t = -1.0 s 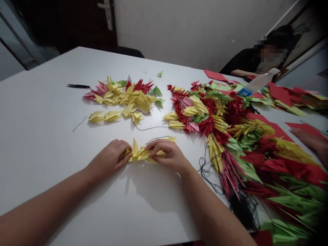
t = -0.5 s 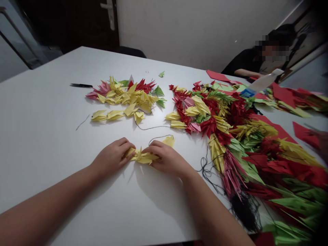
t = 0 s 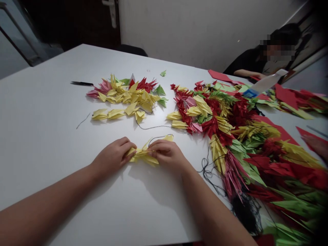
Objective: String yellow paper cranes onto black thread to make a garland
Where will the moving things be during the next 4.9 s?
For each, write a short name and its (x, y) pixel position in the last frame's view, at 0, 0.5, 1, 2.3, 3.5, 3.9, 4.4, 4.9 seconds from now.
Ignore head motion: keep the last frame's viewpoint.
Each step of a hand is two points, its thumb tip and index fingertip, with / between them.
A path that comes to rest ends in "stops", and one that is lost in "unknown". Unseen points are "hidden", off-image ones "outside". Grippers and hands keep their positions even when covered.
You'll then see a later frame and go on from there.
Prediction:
yellow paper crane garland on black thread: (141, 155) (139, 156) (140, 155) (135, 159) (134, 158) stops
left hand: (135, 150)/(136, 150) (135, 155)/(138, 151) (139, 161)/(136, 153) (128, 164)/(126, 155) (130, 157)/(131, 154) (135, 160)/(130, 154) (135, 159)/(129, 153) (135, 160)/(124, 153)
right hand: (149, 153)/(146, 155) (147, 154)/(140, 156) (150, 159)/(148, 142) (150, 155)/(145, 158) (146, 155)/(141, 149) (145, 152)/(144, 156) (151, 150)/(148, 152) (140, 155)/(138, 151)

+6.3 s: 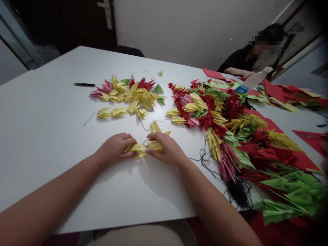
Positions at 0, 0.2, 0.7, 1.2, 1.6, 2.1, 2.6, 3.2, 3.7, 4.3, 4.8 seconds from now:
yellow paper crane garland on black thread: (139, 149) (138, 148) (138, 147) (142, 146) (142, 147) (141, 147) (142, 147) (139, 147) (144, 144) (143, 144) (140, 145)
left hand: (139, 152)/(134, 147) (138, 151)/(132, 146) (139, 153)/(132, 146) (143, 152)/(136, 145) (144, 153)/(144, 143) (144, 152)/(139, 145) (143, 152)/(138, 146) (144, 154)/(140, 146) (138, 145)/(139, 142) (139, 146)/(135, 144) (135, 142)/(130, 142)
right hand: (146, 151)/(147, 142) (148, 149)/(152, 143) (156, 142)/(155, 141) (150, 143)/(149, 141) (152, 141)/(147, 141) (151, 150)/(148, 146) (160, 139)/(158, 142) (145, 150)/(145, 152) (163, 140)/(164, 133) (158, 147)/(161, 151) (155, 149)/(161, 154)

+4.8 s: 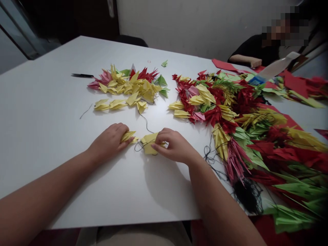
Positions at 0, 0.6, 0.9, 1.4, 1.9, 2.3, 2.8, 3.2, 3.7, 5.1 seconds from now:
left hand: (132, 137)/(127, 136) (126, 132)/(123, 133) (125, 133)/(124, 134) (125, 134)/(124, 135) (125, 135)/(124, 135) (124, 135)/(124, 135) (126, 134)/(125, 135) (134, 141)/(127, 136) (133, 148)/(128, 136) (132, 143)/(129, 140)
right hand: (154, 144)/(159, 150) (161, 128)/(157, 120) (148, 137)/(147, 135) (161, 131)/(159, 130) (168, 123)/(167, 126) (203, 122)/(204, 122) (146, 147)/(147, 132) (151, 147)/(151, 143) (148, 144)/(141, 139) (142, 138)/(141, 135)

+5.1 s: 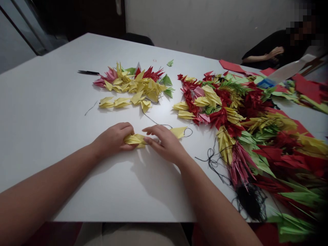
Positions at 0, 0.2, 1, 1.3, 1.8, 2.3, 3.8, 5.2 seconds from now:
left hand: (135, 142)/(132, 138) (140, 146)/(134, 138) (128, 135)/(131, 133) (129, 135)/(133, 132) (126, 132)/(132, 131) (141, 145)/(138, 132) (141, 145)/(140, 134) (141, 144)/(136, 132)
right hand: (146, 137)/(144, 134) (143, 139)/(142, 139) (170, 133)/(175, 133) (163, 135)/(168, 138) (159, 128)/(161, 134) (148, 134)/(150, 136) (181, 121)/(184, 124) (146, 130)/(153, 136)

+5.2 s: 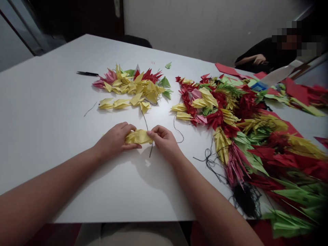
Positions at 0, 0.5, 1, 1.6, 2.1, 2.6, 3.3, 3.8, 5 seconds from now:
yellow paper crane garland on black thread: (136, 137) (135, 136) (135, 138) (136, 139) (134, 135) (120, 132) (131, 139) (130, 139) (131, 148)
left hand: (141, 145)/(136, 133) (141, 143)/(135, 131) (142, 145)/(140, 130) (140, 144)/(138, 133) (137, 140)/(137, 131) (108, 119)/(134, 122) (130, 131)/(139, 132) (129, 131)/(137, 127) (144, 144)/(141, 143)
right hand: (147, 131)/(153, 136) (158, 129)/(164, 134) (144, 131)/(149, 136) (164, 127)/(174, 127) (154, 114)/(156, 125) (108, 27)/(109, 54) (118, 33)/(122, 62) (126, 44)/(125, 66) (161, 88)/(165, 98)

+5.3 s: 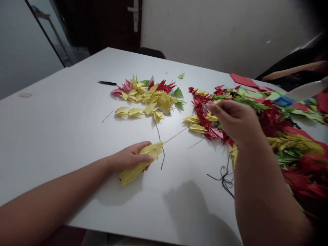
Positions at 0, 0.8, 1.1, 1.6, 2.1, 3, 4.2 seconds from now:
yellow paper crane garland on black thread: (142, 162) (143, 166) (142, 167) (152, 160) (152, 159) (153, 157) (20, 127)
left hand: (156, 158)/(153, 156) (161, 167)/(159, 158) (152, 153)/(155, 142) (157, 166)/(156, 156) (155, 165)/(155, 156) (154, 162)/(155, 156) (49, 122)/(40, 127)
right hand: (209, 107)/(215, 117) (157, 149)/(163, 160) (158, 148)/(164, 160) (162, 144)/(167, 160) (184, 138)/(193, 150) (156, 155)/(153, 148) (121, 74)/(123, 85)

